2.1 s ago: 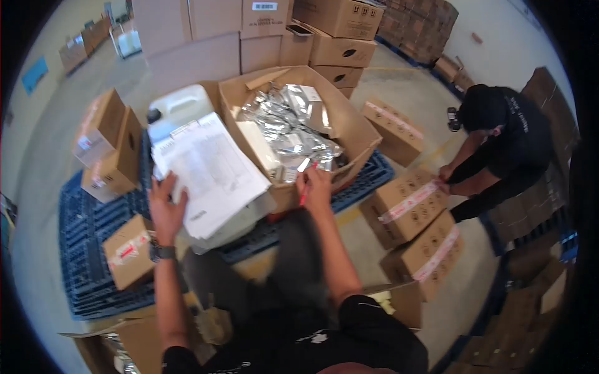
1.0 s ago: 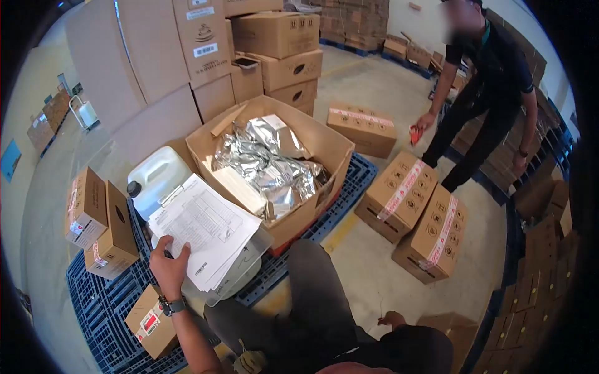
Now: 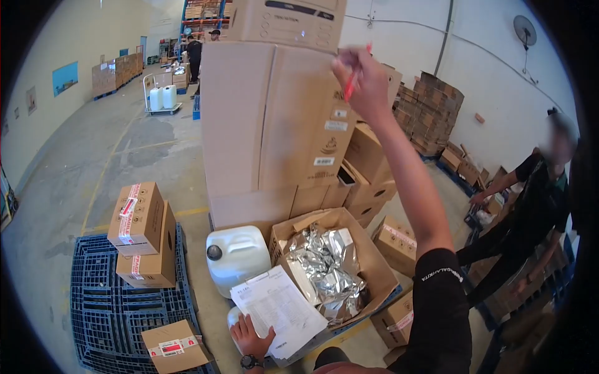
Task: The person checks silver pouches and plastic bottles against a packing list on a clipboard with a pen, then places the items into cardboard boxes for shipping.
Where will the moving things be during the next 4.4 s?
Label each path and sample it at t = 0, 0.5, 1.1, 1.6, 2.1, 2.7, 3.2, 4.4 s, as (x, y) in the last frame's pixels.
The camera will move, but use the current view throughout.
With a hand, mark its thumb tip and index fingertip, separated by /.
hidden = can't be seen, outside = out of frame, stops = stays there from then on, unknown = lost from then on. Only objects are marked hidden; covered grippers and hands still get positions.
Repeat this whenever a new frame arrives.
red pen: (355, 77) hidden hidden hidden (529, 290) hidden hidden (320, 363)
large open cardboard box with leaf logo: (285, 22) (283, 18) (323, 23) (485, 162) (457, 344) (372, 368) (376, 367) (371, 356)
clipboard with packing list: (279, 312) (276, 310) (275, 308) (277, 308) (280, 308) (285, 312) (286, 318) (282, 341)
left hand: (271, 330)/(248, 318) (272, 331)/(247, 317) (270, 329)/(246, 315) (269, 327)/(246, 312) (271, 327)/(248, 312) (269, 328)/(251, 313) (266, 327)/(251, 316) (271, 361)/(264, 353)
right hand: (333, 64)/(344, 57) outside outside unknown

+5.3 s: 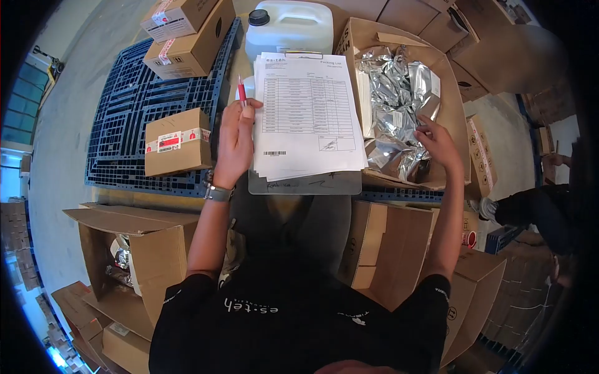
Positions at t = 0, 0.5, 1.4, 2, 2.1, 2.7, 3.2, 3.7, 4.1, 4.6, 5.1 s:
red pen: (242, 95) (256, 105) (262, 102) (257, 101) (257, 102) (261, 102) (260, 103) (257, 105) (259, 102) (260, 108) (261, 114)
clipboard with packing list: (307, 120) (314, 108) (325, 120) (326, 115) (326, 116) (328, 115) (328, 119) (327, 114) (329, 108) (325, 117) (322, 126)
silver foil pouch: (412, 157) (388, 157) (408, 264) (373, 218) (373, 218) (373, 218) (373, 218) hidden hidden hidden hidden
silver foil pouch: hidden hidden (419, 157) (419, 157) (419, 157) (430, 152) (408, 264) (371, 236) (377, 225) stops
clear pack of white straws: hidden hidden (398, 121) (398, 121) (398, 121) (397, 107) (410, 132) (410, 132) (395, 132) hidden hidden
left hand: (248, 110)/(257, 114) (266, 111)/(268, 107) (271, 114)/(271, 110) (266, 111)/(266, 110) (266, 111)/(266, 109) (272, 113)/(270, 109) (270, 114)/(269, 114) (265, 113)/(266, 112) (269, 111)/(269, 106) unknown
right hand: (418, 131)/(420, 113) (383, 145)/(394, 142) (422, 258)/(419, 260) (425, 201)/(421, 204) (445, 174)/(446, 179) (448, 162)/(450, 161) (440, 262)/(435, 270) (357, 226)/(367, 220) (414, 148)/(420, 148) unknown

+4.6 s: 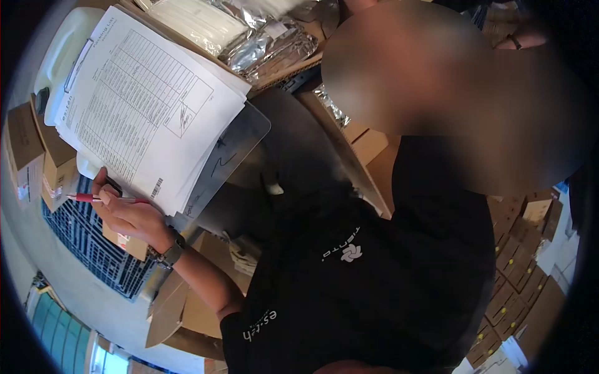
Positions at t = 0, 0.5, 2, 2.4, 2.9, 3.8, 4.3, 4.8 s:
red pen: (96, 193) (103, 194) (291, 75) (261, 124) (256, 129) (155, 175) (139, 142) (148, 146)
clipboard with packing list: (143, 111) (150, 116) (148, 162) (138, 197) (139, 202) (137, 189) (143, 136) (151, 127)

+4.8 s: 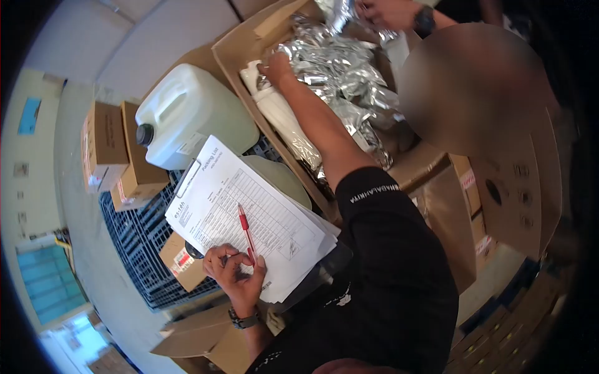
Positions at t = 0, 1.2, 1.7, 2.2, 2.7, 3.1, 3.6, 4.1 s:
red pen: (247, 234) (251, 237) (248, 235) (246, 232) (251, 235) (260, 239) (256, 238) (251, 236)
clipboard with packing list: (253, 221) (260, 235) (261, 227) (249, 218) (240, 214) (241, 209) (243, 209) (235, 218)
silver foil pouch: (292, 60) (405, 213) (394, 216) (402, 214) stops
right hand: (266, 72)/(264, 67) (409, 234)/(407, 234) (406, 195)/(406, 194) (468, 139)/(463, 134) (306, 89)/(296, 81) (342, 119)/(340, 113) (314, 77)/(301, 66) (332, 85)/(329, 81)

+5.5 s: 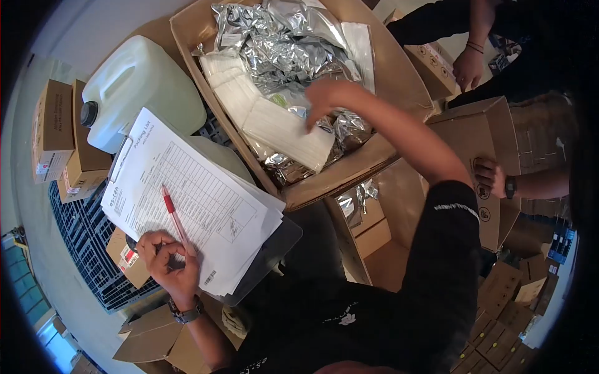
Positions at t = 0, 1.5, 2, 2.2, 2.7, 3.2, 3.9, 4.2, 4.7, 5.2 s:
silver foil pouch: hidden hidden hidden hidden hidden (267, 49) (267, 49) (267, 49) (266, 53) (354, 82)
clear pack of white straws: (288, 133) (241, 81) (253, 57) (247, 58) (248, 101) (271, 121) stops
right hand: (313, 131)/(316, 107) (256, 132)/(236, 92) (284, 76)/(270, 53) (269, 85)/(245, 77) (263, 136)/(254, 126) (279, 52)/(286, 26) (286, 68)/(292, 51) (276, 103)/(291, 84) (275, 68)/(275, 56) (395, 101)/(387, 97)

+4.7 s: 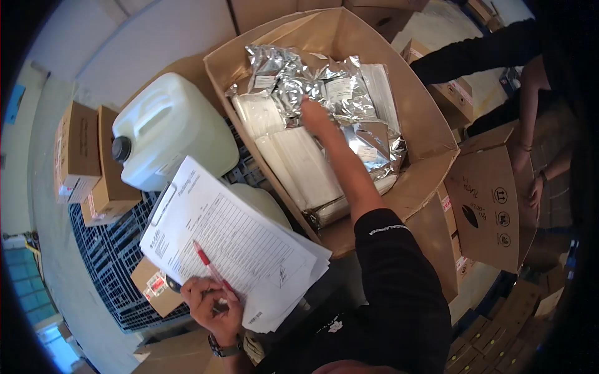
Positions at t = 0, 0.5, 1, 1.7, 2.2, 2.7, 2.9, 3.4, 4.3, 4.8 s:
red pen: (213, 268) (214, 272) (219, 273) (210, 266) (218, 273) (215, 273) (217, 278) (188, 283) (269, 257) (258, 270)
clipboard with packing list: (234, 247) (233, 259) (244, 267) (225, 259) (226, 264) (225, 261) (229, 261) (237, 277) (221, 302) (222, 309)
silver foil pouch: (298, 95) (399, 148) (455, 285) (392, 226) (384, 231) (395, 238) (391, 235) (389, 231) hidden hidden
left hand: (230, 294)/(223, 299) (228, 299)/(223, 303) (227, 292)/(226, 295) (213, 284)/(214, 291) (221, 288)/(222, 295) (218, 287)/(217, 296) (222, 288)/(224, 296) (204, 298)/(208, 297) (255, 321)/(201, 297) (262, 329)/(203, 304)
right hand: (305, 110)/(305, 97) (429, 156)/(421, 151) (461, 282)/(458, 279) (380, 244)/(394, 239) (362, 245)/(371, 238) (368, 230)/(397, 217) (363, 222)/(386, 211) (421, 193)/(421, 192) (252, 256)/(247, 245) (208, 267)/(210, 250)

